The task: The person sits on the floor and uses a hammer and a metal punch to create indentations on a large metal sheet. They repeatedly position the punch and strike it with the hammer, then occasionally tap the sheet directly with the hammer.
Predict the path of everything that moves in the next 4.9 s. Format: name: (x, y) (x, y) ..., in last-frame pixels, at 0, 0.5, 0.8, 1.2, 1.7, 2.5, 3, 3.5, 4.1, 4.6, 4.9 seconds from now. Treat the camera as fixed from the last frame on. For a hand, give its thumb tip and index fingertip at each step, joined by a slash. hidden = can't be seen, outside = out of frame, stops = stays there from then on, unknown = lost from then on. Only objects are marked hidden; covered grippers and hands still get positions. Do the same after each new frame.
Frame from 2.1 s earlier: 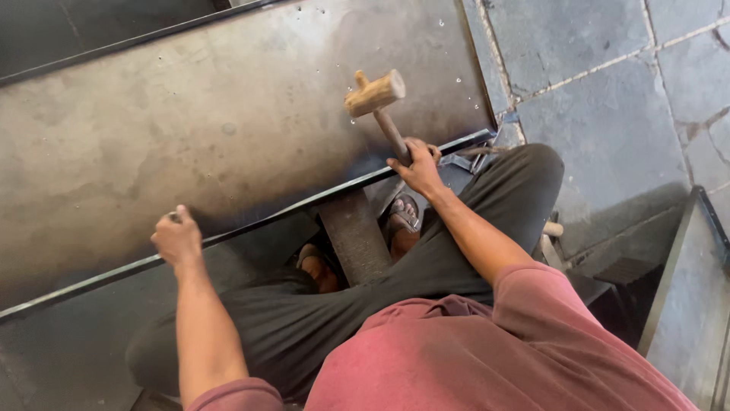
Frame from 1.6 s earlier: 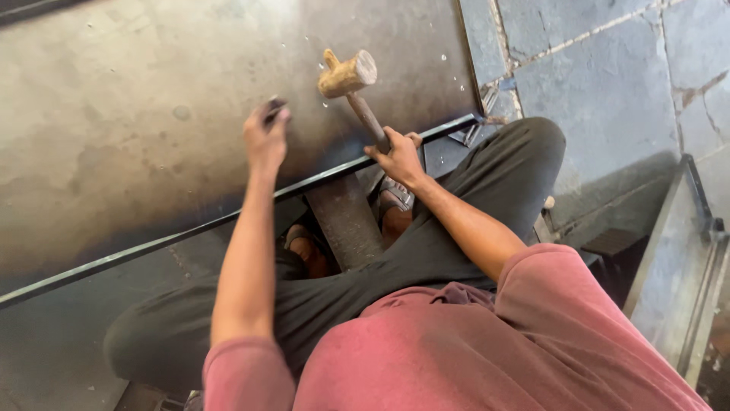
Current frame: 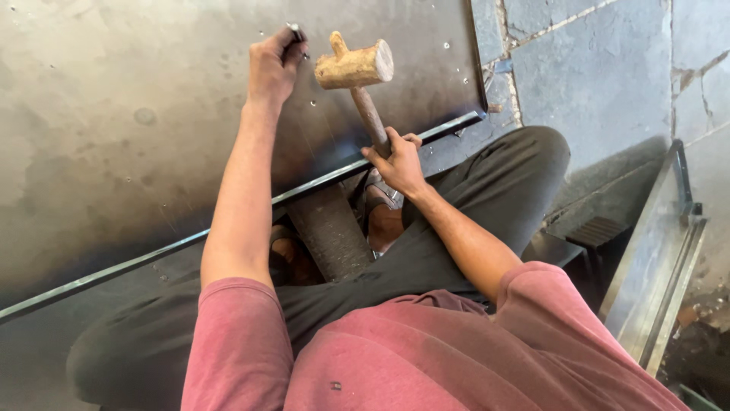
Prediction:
wooden mallet: (357, 86) (362, 79) (368, 83) (287, 60) (273, 99) (321, 88) (382, 175) (255, 52) (253, 80) (289, 6) (213, 20)
small metal punch: (299, 40) (316, 62) (288, 40) (170, 76) (220, 113) (220, 102) (220, 94) (231, 96) (231, 98) (230, 89) (239, 92)
large metal sheet with folded edges: (211, 97) (211, 97) (211, 97) (139, 93) (111, 121) (112, 115) stops
left hand: (303, 47)/(304, 40) (308, 70)/(317, 57) (296, 46)/(297, 41) (195, 79)/(182, 65) (263, 144)/(206, 106) (268, 141)/(205, 99) (270, 123)/(213, 94) (276, 125)/(213, 91) (275, 125)/(212, 84) (282, 117)/(214, 80) (287, 114)/(220, 78)
right hand: (365, 150)/(380, 145) (368, 149)/(381, 143) (372, 148)/(388, 140) (317, 133)/(336, 127) (314, 149)/(324, 127) (329, 144)/(337, 137) (320, 203)/(322, 196) (314, 131)/(319, 126) (318, 108)/(327, 111) (285, 85)/(296, 86) (260, 75)/(278, 71)

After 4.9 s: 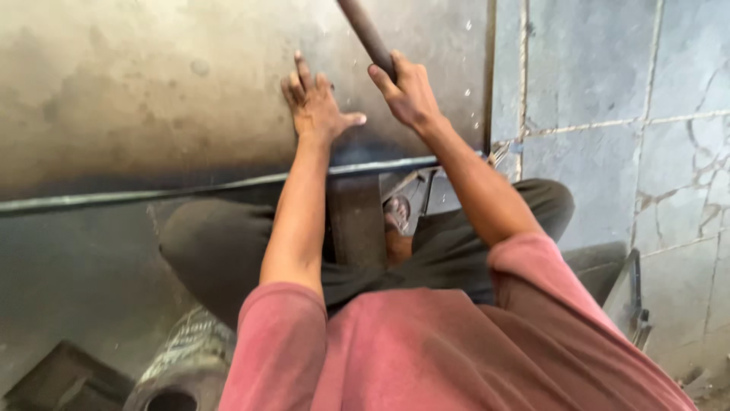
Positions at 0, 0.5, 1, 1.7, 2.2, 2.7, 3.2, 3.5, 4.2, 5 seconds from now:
wooden mallet: (360, 23) outside outside outside outside outside (486, 73) (472, 59) (421, 95) (427, 97)
small metal punch: (331, 87) (330, 80) (330, 85) (330, 79) (330, 70) (329, 85) (271, 156) (197, 143) (267, 106) (337, 69)
large metal sheet with folded edges: (243, 69) (243, 69) (243, 69) (243, 69) (243, 69) (243, 69) (239, 65) (222, 47) (195, 73) (220, 93)
left hand: (363, 117)/(318, 71) (362, 119)/(320, 75) (362, 121)/(318, 73) (363, 116)/(315, 66) (362, 118)/(315, 68) (363, 117)/(317, 68) (297, 181)/(262, 156) (235, 178)/(187, 151) (323, 156)/(327, 143) (348, 75)/(346, 69)
right hand: (375, 74)/(387, 77) (395, 7)/(395, 12) outside/(387, 7) (395, 9)/(402, 15) (405, 6)/(412, 15) (413, 31)/(421, 40) (459, 129)/(466, 128) (433, 121)/(438, 120) (404, 156)/(410, 154) (399, 160)/(411, 158)

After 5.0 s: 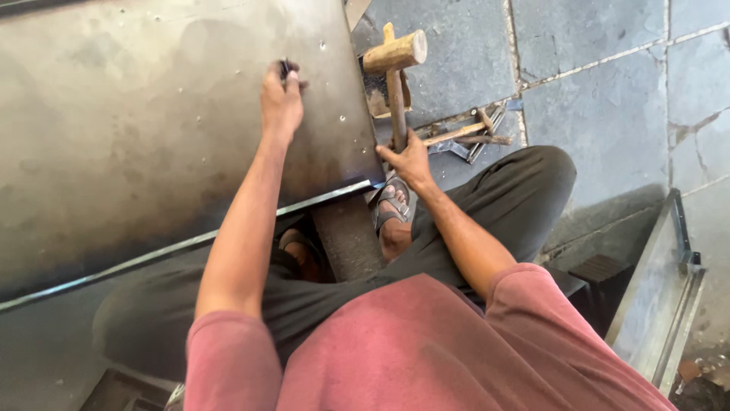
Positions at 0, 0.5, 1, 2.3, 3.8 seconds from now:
wooden mallet: (395, 71) (405, 69) (398, 63) (344, 43) (349, 35)
small metal punch: (285, 70) (315, 36) (320, 37) hidden hidden
left hand: (297, 73)/(295, 67) (318, 40)/(318, 35) (318, 42)/(319, 35) (322, 43)/(319, 37) (302, 120)/(259, 70)
right hand: (378, 148)/(394, 141) (390, 141)/(408, 138) (395, 132)/(405, 134) (380, 102)/(393, 96) (355, 97)/(364, 94)

